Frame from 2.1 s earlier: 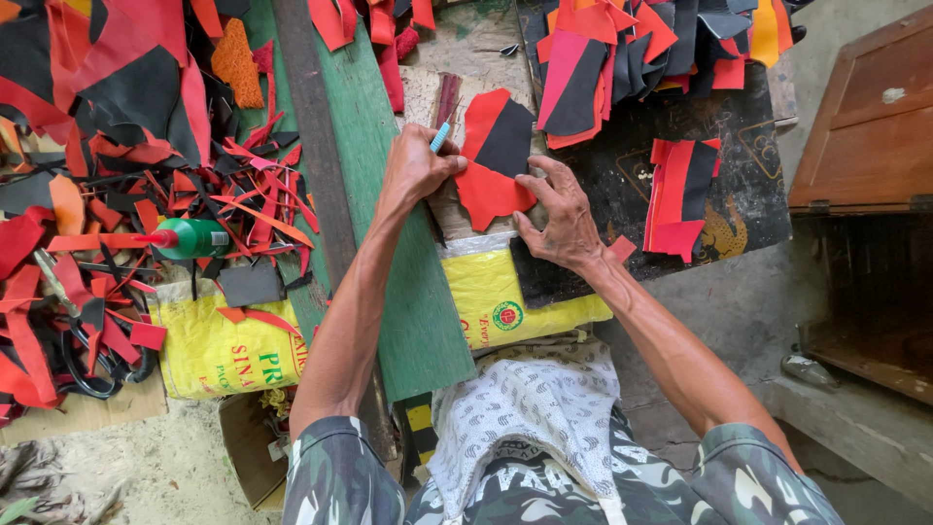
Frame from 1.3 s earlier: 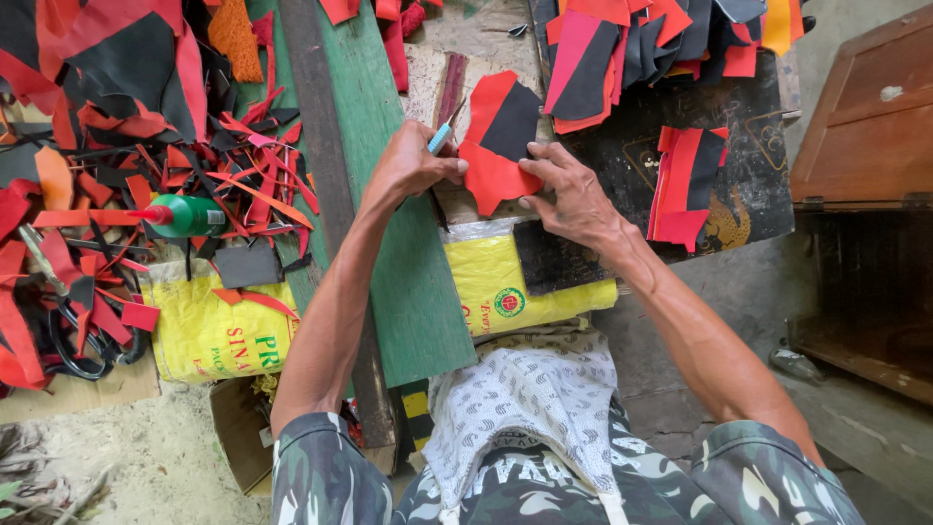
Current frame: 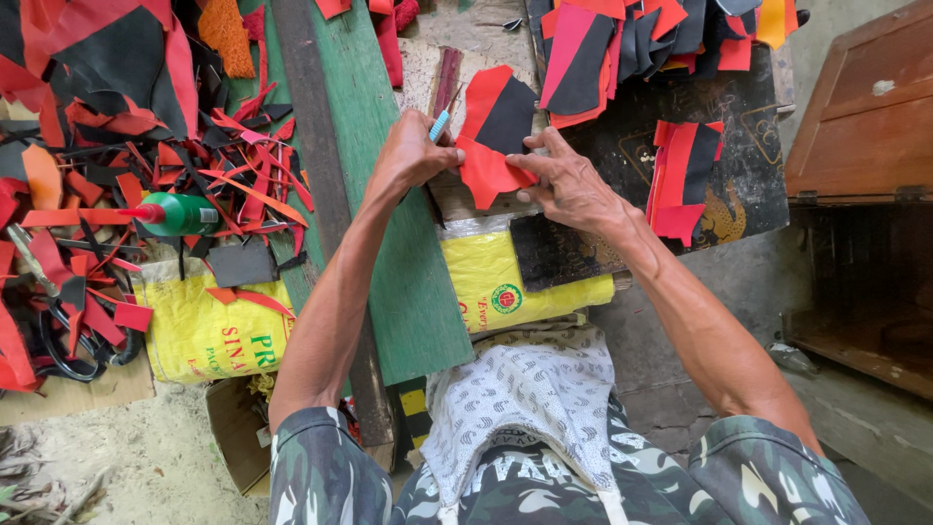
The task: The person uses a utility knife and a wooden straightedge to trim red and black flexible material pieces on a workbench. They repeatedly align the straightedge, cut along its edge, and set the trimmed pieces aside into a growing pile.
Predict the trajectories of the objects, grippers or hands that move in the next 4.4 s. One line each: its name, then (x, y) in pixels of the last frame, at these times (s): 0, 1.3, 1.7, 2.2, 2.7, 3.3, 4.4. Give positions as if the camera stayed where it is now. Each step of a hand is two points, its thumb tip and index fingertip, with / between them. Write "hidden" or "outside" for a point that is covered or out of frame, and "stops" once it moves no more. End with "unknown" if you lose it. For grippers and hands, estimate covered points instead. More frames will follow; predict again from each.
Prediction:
light blue utility knife: (439, 125) (341, 310) (324, 335) (297, 367) (345, 374) stops
red and black material piece: (496, 134) (490, 141) (484, 146) (415, 173) (344, 180) (351, 184) (340, 179)
long dark wooden straightedge: (327, 191) (327, 191) (327, 212) (336, 250) (369, 236) (365, 238) (362, 237)
left hand: (459, 156)/(447, 155) (370, 313)/(318, 299) (355, 337)/(312, 339) (320, 359)/(327, 359) (363, 362)/(363, 380) (356, 363)/(363, 376) (350, 361)/(357, 375)
right hand: (531, 193)/(511, 158) (490, 192)/(534, 126) (477, 196)/(526, 129) (435, 194)/(441, 167) (358, 192)/(369, 155) (364, 197)/(370, 158) (363, 205)/(348, 136)

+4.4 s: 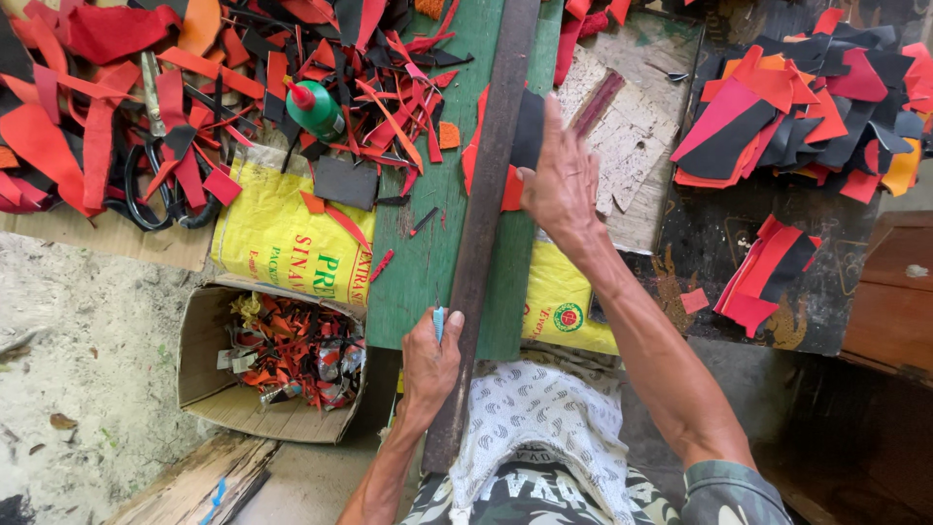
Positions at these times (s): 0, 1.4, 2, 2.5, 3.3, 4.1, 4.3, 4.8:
light blue utility knife: (439, 319) (436, 318) (440, 296) (441, 289) (438, 284) (462, 79) (489, 62) (491, 48)
red and black material piece: (519, 141) (514, 144) (517, 127) stops
long dark wooden straightedge: (483, 204) (481, 189) (483, 173) (482, 173) (481, 165) (488, 167) (490, 163) (493, 158)
left hand: (457, 312)/(452, 329) (452, 311)/(439, 327) (457, 291)/(445, 305) (459, 284)/(448, 299) (459, 278)/(444, 298) (464, 94)/(468, 79) (486, 65)/(489, 52) (492, 47)/(498, 58)
right hand: (526, 174)/(554, 105) (486, 190)/(498, 94) (511, 181)/(511, 131) (487, 153)/(492, 64) (485, 158)/(494, 55) (500, 152)/(504, 49) (503, 149)/(508, 47) (505, 146)/(510, 43)

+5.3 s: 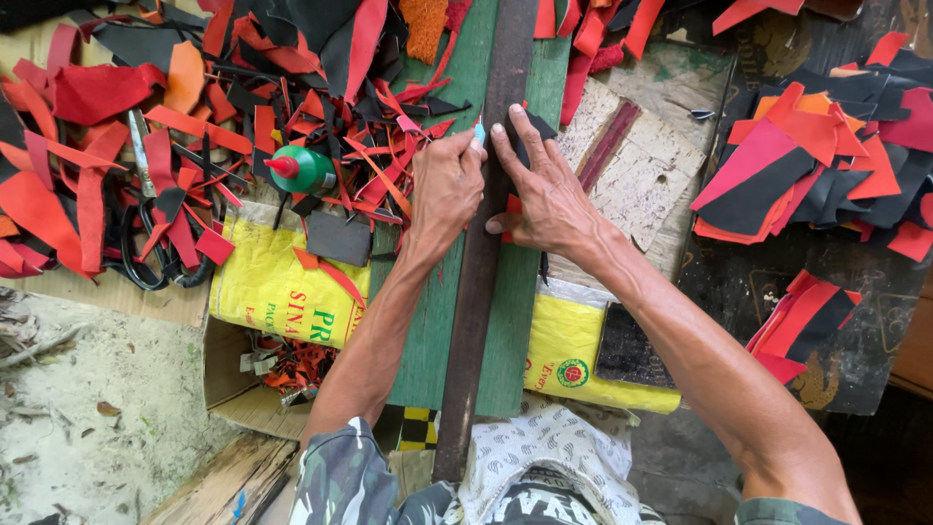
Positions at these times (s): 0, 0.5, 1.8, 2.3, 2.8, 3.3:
light blue utility knife: (480, 134) (478, 153) (456, 284) (476, 139) stops
left hand: (477, 137)/(483, 150) (473, 159)/(479, 165) (448, 292)/(453, 276) (476, 139)/(485, 143) (473, 140)/(481, 144) (470, 151)/(481, 148)

